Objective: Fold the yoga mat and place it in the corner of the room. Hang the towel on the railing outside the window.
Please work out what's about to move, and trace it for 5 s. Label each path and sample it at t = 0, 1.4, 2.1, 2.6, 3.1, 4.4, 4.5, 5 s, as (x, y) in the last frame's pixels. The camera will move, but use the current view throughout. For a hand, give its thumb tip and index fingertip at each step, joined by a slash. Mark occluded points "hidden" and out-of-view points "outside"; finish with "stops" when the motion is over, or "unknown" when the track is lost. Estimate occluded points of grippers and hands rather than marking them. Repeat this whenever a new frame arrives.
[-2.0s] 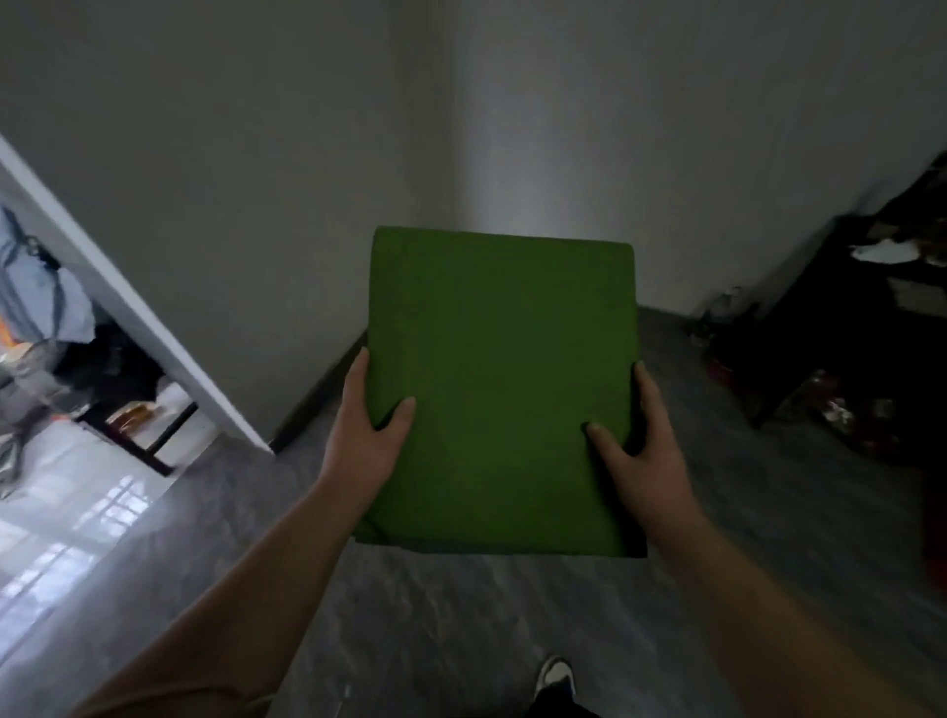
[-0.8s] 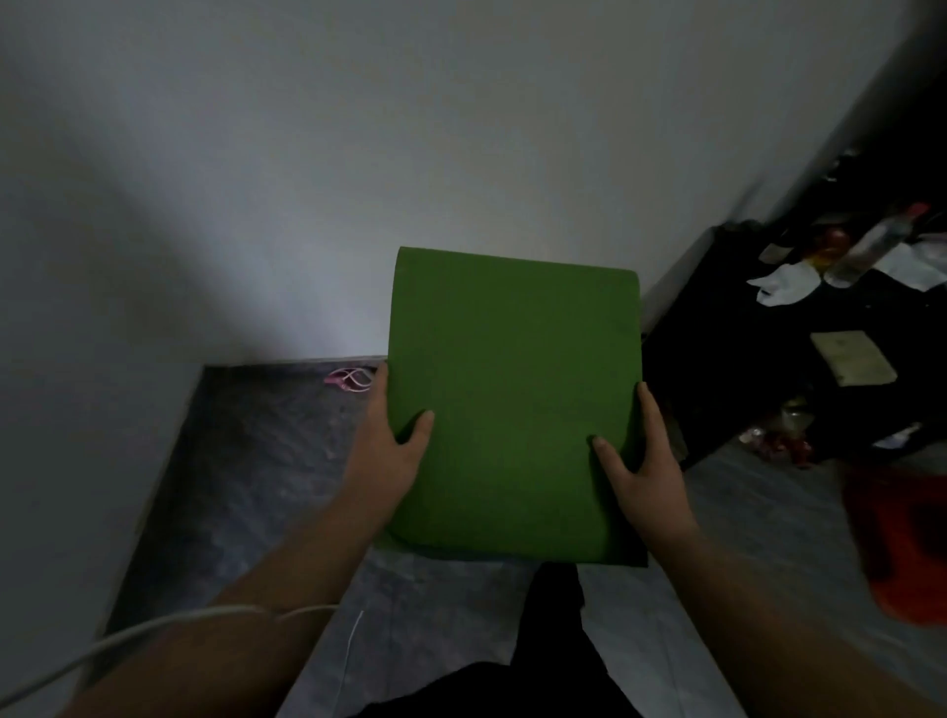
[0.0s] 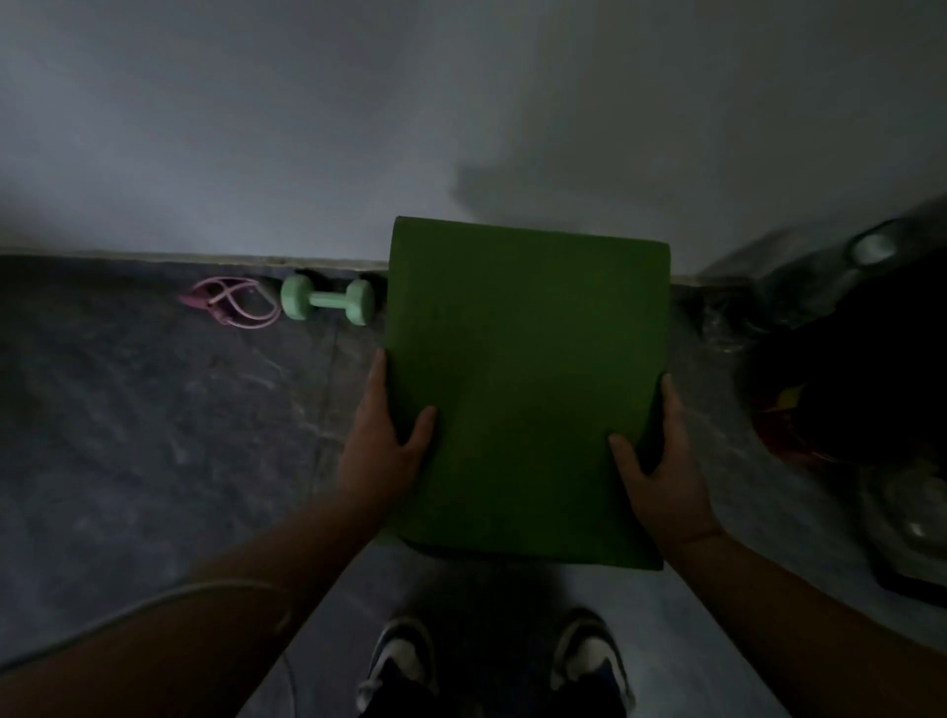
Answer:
green yoga mat: (527, 394) (493, 386) (494, 386) (473, 396) (473, 396) (473, 396) (473, 396) hidden
left hand: (433, 405)/(377, 346) (488, 456)/(485, 410) (466, 359)/(459, 313) (430, 404)/(423, 356) unknown
right hand: (613, 427)/(668, 370) (516, 453)/(527, 409) (516, 370)/(538, 322) (542, 411)/(551, 367) unknown

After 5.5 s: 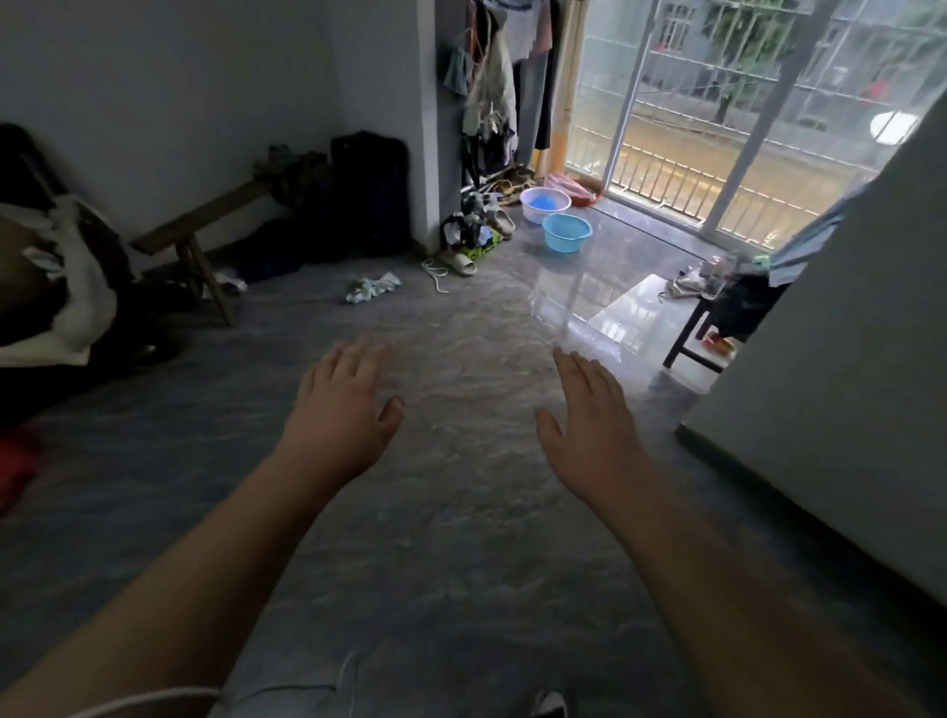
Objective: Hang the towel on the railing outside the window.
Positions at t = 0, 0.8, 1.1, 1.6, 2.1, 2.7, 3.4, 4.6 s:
pale patterned towel: (373, 287) (373, 287) (373, 287) (373, 287) (373, 287) (375, 284) (365, 260) (425, 101)
left hand: (396, 400)/(380, 342) (353, 214)/(333, 184) (324, 178)/(307, 155) (326, 146)/(315, 130) (346, 180)/(338, 173) (351, 293)/(343, 292) (348, 250)/(347, 250) (398, 51)/(401, 50)
right hand: (542, 407)/(560, 349) (432, 203)/(437, 175) (386, 170)/(389, 148) (380, 137)/(384, 123) (376, 169)/(374, 160) (367, 284)/(360, 280) (372, 238)/(368, 239) (445, 57)/(444, 57)

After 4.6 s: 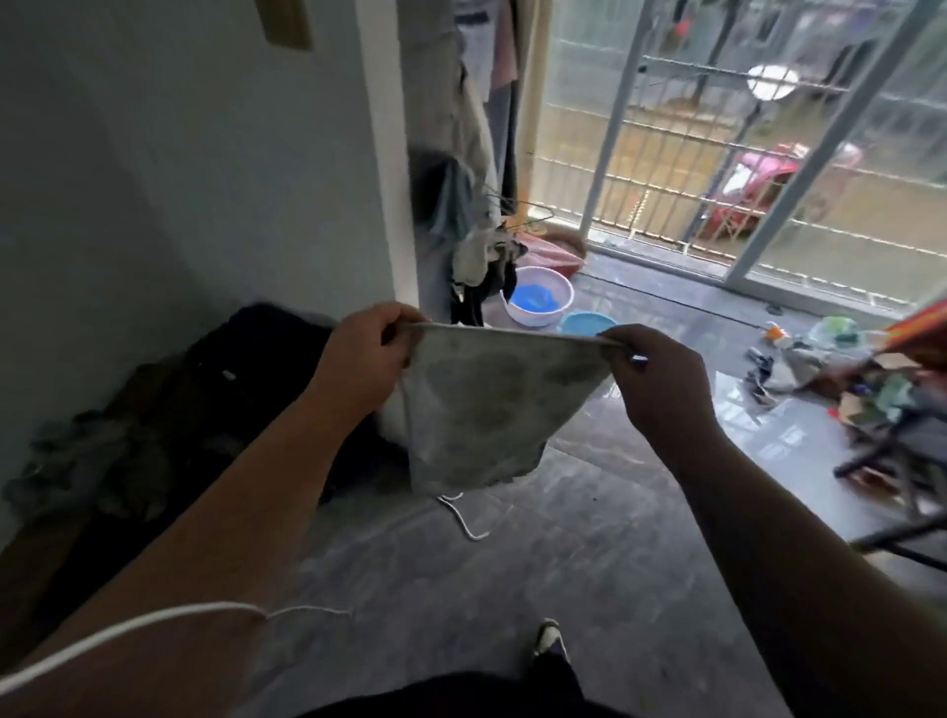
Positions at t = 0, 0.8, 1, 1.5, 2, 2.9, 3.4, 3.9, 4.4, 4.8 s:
pale patterned towel: (496, 403) (800, 331) (801, 286) (769, 189) (782, 132) (756, 54) (759, 15) outside outside outside
left hand: (412, 334)/(426, 333) (789, 222)/(798, 221) (783, 198)/(791, 196) (760, 117)/(763, 115) (778, 70)/(784, 68) (742, 10)/(745, 9) outside outside outside outside
right hand: (610, 346)/(595, 339) outside outside/(931, 223) (871, 135)/(860, 132) (863, 91)/(856, 87) (813, 16)/(809, 14) outside outside outside outside

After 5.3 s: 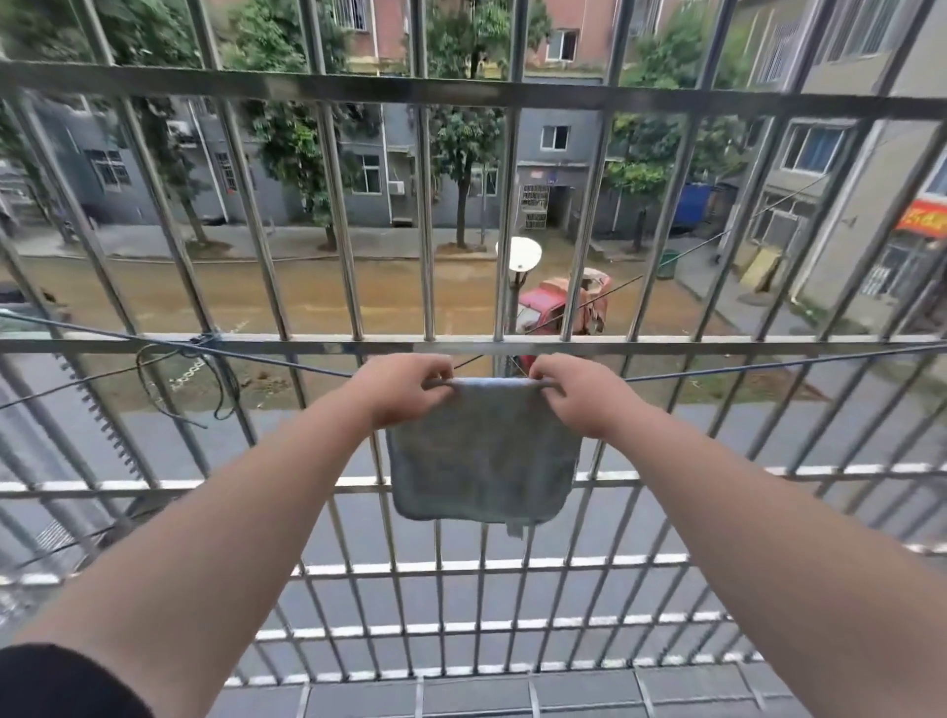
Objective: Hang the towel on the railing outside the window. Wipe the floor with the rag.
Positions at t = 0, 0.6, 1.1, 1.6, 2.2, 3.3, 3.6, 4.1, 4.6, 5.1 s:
pale patterned towel: (484, 447) (516, 478) (516, 478) hidden hidden hidden hidden hidden hidden hidden
left hand: (451, 389)/(446, 385) (518, 423)/(533, 359) outside unknown
right hand: (550, 387)/(536, 381) (622, 460)/(639, 399) outside unknown

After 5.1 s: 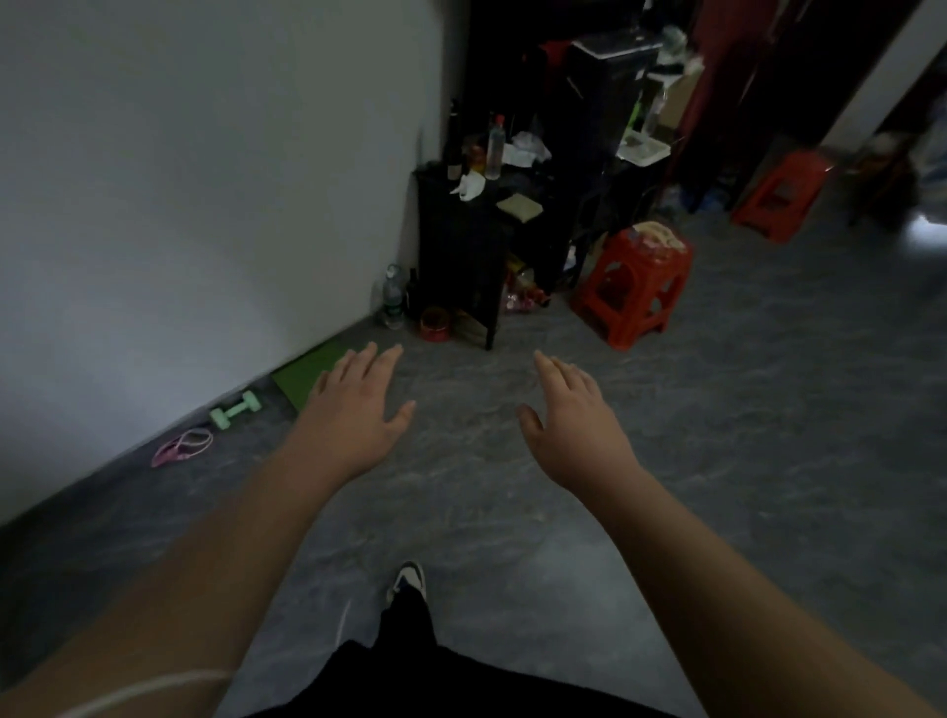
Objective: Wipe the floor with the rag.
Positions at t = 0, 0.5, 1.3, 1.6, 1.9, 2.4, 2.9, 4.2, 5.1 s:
yellow-green rag: (519, 207) (519, 207) (519, 207) (519, 207) (520, 205) (529, 193) (598, 173) (613, 440) outside
left hand: (412, 398)/(393, 341) (459, 206)/(452, 177) (506, 167)/(503, 156) (505, 184)/(506, 179) (504, 203)/(503, 202) (519, 187)/(521, 190) (584, 160)/(596, 159) (648, 462)/(657, 462) outside
right hand: (520, 401)/(541, 346) (522, 221)/(539, 195) (537, 169)/(544, 162) (528, 190)/(538, 190) (526, 204)/(533, 211) (538, 195)/(537, 195) (603, 175)/(609, 182) (619, 450)/(665, 494) outside

